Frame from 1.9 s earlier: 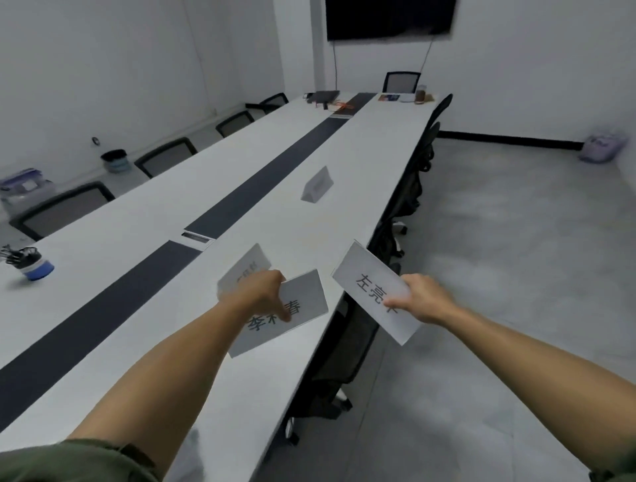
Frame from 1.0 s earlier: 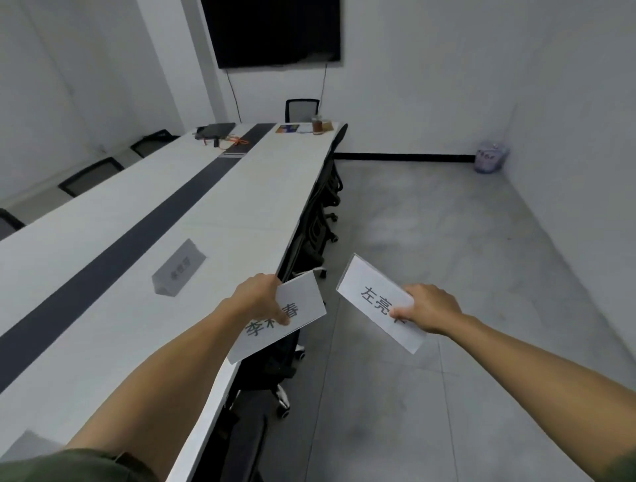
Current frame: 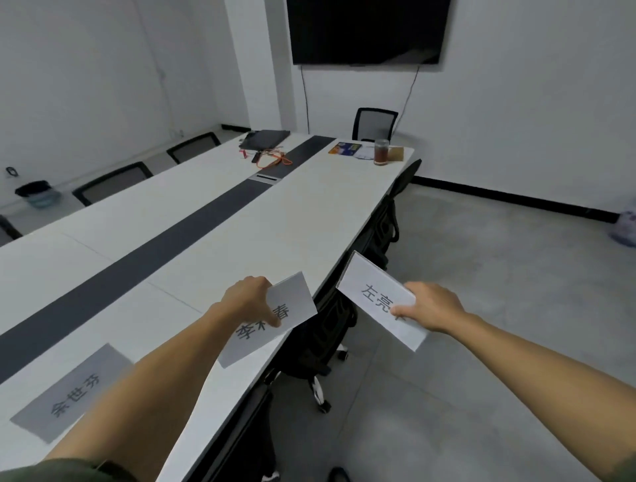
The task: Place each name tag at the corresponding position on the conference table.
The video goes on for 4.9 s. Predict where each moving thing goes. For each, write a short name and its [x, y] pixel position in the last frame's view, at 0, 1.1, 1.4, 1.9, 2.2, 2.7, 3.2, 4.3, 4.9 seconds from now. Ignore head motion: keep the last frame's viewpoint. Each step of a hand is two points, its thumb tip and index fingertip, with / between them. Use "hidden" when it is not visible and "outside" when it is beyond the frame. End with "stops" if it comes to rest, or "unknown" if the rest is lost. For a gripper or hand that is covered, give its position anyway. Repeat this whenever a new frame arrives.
name tag 李利春: [268, 319] [315, 210] [296, 220] [292, 225] [294, 226] [294, 227] [296, 225] [259, 235] [256, 234]
name tag 左亮平: [385, 300] [362, 174] [335, 185] [317, 191] stops
left hand: [280, 325]/[271, 302] [327, 198]/[316, 195] [307, 205]/[294, 204] [302, 209]/[291, 210] [302, 210]/[293, 211] [301, 210]/[286, 213] [274, 219]/[284, 227] [233, 223]/[243, 224] [243, 213]/[234, 222]
right hand: [390, 310]/[403, 304] [366, 172]/[368, 172] [340, 183]/[342, 182] [322, 186]/[319, 184] [318, 188]/[314, 186] [314, 188]/[307, 180] [296, 197]/[293, 196] [276, 214]/[275, 219] [277, 198]/[273, 198]

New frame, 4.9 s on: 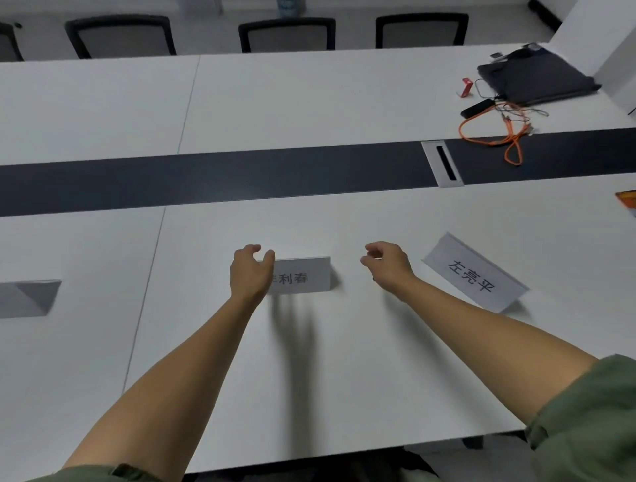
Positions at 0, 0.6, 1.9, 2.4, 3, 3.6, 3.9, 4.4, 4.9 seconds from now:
name tag 左亮平: [474, 274] [474, 274] [559, 254] [570, 252] [583, 255] outside hidden hidden hidden
left hand: [270, 250]/[258, 246] [431, 249]/[420, 241] [509, 251]/[503, 234] [508, 247]/[508, 253] [510, 252]/[501, 243] [388, 403]/[371, 382] outside unknown
right hand: [365, 257]/[369, 245] [530, 276]/[537, 272] [601, 245]/[590, 232] [605, 243]/[593, 232] [606, 243]/[596, 231] [474, 319]/[456, 299] outside outside unknown

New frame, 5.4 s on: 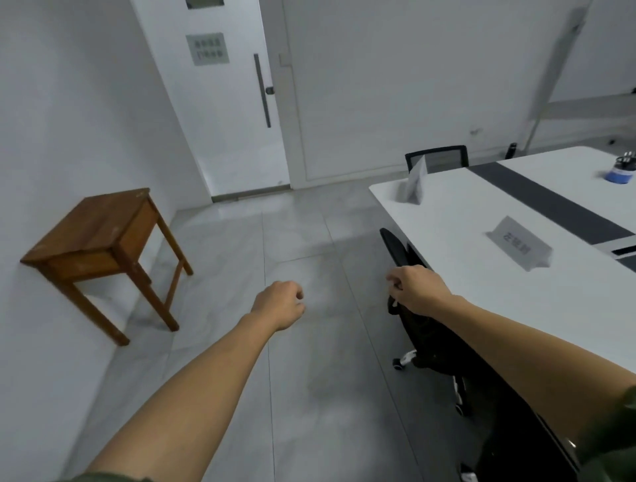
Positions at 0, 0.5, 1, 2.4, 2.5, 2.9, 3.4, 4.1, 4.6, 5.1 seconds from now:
name tag 李国杰: [416, 180] [416, 180] [416, 180] [415, 181] [415, 181] [415, 181] [425, 163] [441, 112] [476, 108] [521, 108]
stack of name tags with 张春源: hidden hidden hidden [415, 201] [415, 203] [413, 202] [424, 182] [441, 125] [475, 121] [519, 125]
left hand: [302, 302]/[300, 295] [302, 209]/[302, 208] [310, 164]/[311, 165] [412, 151]/[412, 155] [418, 150]/[414, 155] [428, 156]/[423, 170] [433, 140]/[430, 152] [443, 93]/[443, 104] [480, 89]/[478, 100] [532, 91]/[527, 101]
right hand: [391, 284]/[388, 276] [360, 208]/[362, 205] [359, 169]/[363, 168] [411, 171]/[420, 175] [411, 171]/[421, 177] [421, 164]/[423, 187] [435, 147]/[428, 159] [448, 97]/[441, 104] [484, 89]/[479, 109] [530, 93]/[523, 101]

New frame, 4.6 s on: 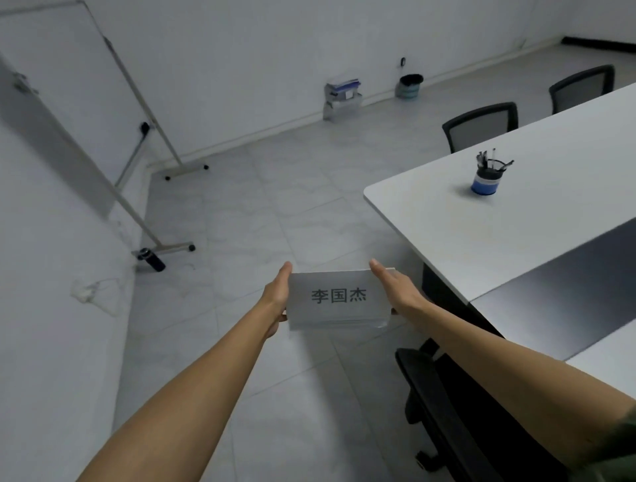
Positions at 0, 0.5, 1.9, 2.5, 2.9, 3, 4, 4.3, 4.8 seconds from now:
name tag 李国杰: [339, 296] [335, 210] [417, 168] [426, 156] [460, 164] [459, 173] [513, 195] [577, 249] [608, 281]
name tag 李杰: hidden hidden hidden [412, 165] [415, 164] [416, 169] [475, 140] [513, 176] [513, 215]
stack of name tags with 张春源: [339, 309] [337, 224] [413, 186] [421, 185] stops
left hand: [287, 263]/[303, 282] [309, 182]/[317, 200] [410, 147]/[408, 162] [393, 148]/[395, 152] [416, 171]/[429, 166] [413, 176]/[423, 172] [472, 151]/[481, 146] [508, 185]/[516, 180] [506, 217]/[509, 213]
right hand: [371, 258]/[375, 292] [362, 185]/[356, 204] [436, 156]/[457, 165] [428, 157]/[438, 155] [457, 166]/[469, 168] [455, 176]/[467, 177] [507, 197]/[516, 203] [572, 249]/[589, 258] [609, 281]/[625, 285]

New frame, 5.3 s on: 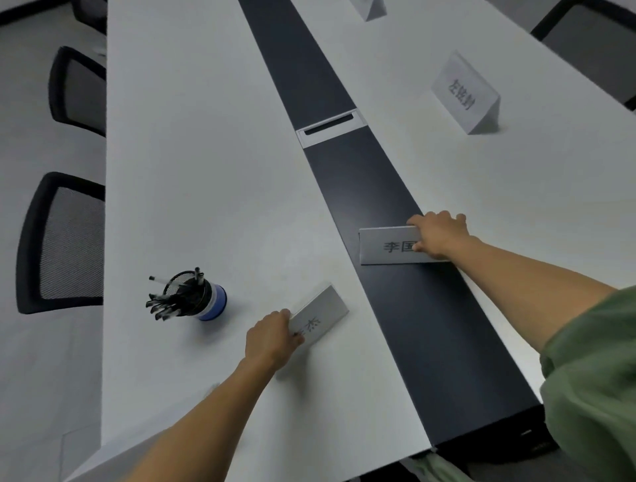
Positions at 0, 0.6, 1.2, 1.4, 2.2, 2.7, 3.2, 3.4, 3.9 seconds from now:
name tag 李国杰: [405, 245] [411, 243] [411, 243] [411, 243] [411, 243] [409, 244] [398, 235] [394, 234] [391, 233]
name tag 李杰: [309, 326] [299, 333] [281, 259] [260, 244] [241, 224] stops
left hand: [302, 334]/[290, 325] [266, 327]/[241, 323] [220, 255]/[210, 258] [214, 216]/[190, 218] [268, 189]/[274, 183] [362, 246]/[366, 228] [348, 236]/[352, 233] [346, 234]/[348, 229] [360, 245]/[344, 225]
right hand: [413, 244]/[412, 224] [336, 267]/[333, 246] [318, 230]/[322, 228] [301, 229]/[304, 230] [378, 195]/[379, 191] [464, 245]/[474, 229] [452, 224]/[442, 201] [452, 226]/[442, 200] [449, 232]/[451, 207]

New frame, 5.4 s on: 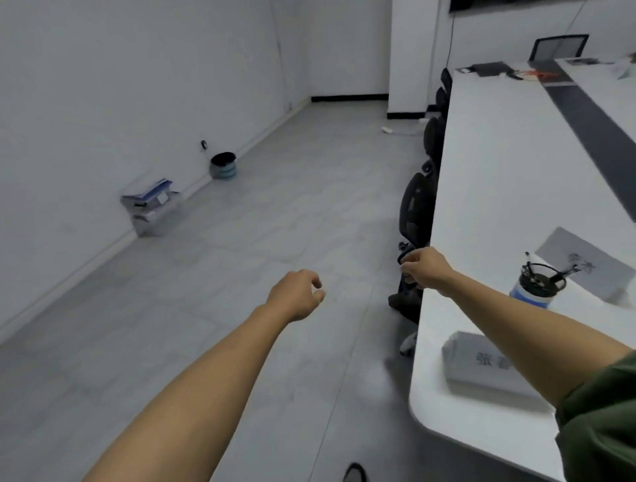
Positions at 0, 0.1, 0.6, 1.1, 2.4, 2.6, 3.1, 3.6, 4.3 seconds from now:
name tag 李杰: [583, 263] [583, 263] [583, 263] [583, 263] [580, 265] [582, 266] [557, 245] [560, 236] [574, 241]
left hand: [323, 289]/[317, 285] [305, 272]/[300, 270] [309, 195]/[308, 197] [388, 154]/[388, 158] [545, 209]/[552, 216] [559, 220]/[573, 225] [559, 200]/[563, 205] [555, 190]/[550, 190] [563, 196]/[577, 201]
right hand: [405, 268]/[401, 270] [383, 255]/[382, 259] [375, 198]/[374, 200] [450, 185]/[451, 187] [606, 245]/[632, 261] [616, 255]/outside [588, 237]/[589, 241] [580, 230]/[592, 243] [580, 230]/[605, 247]

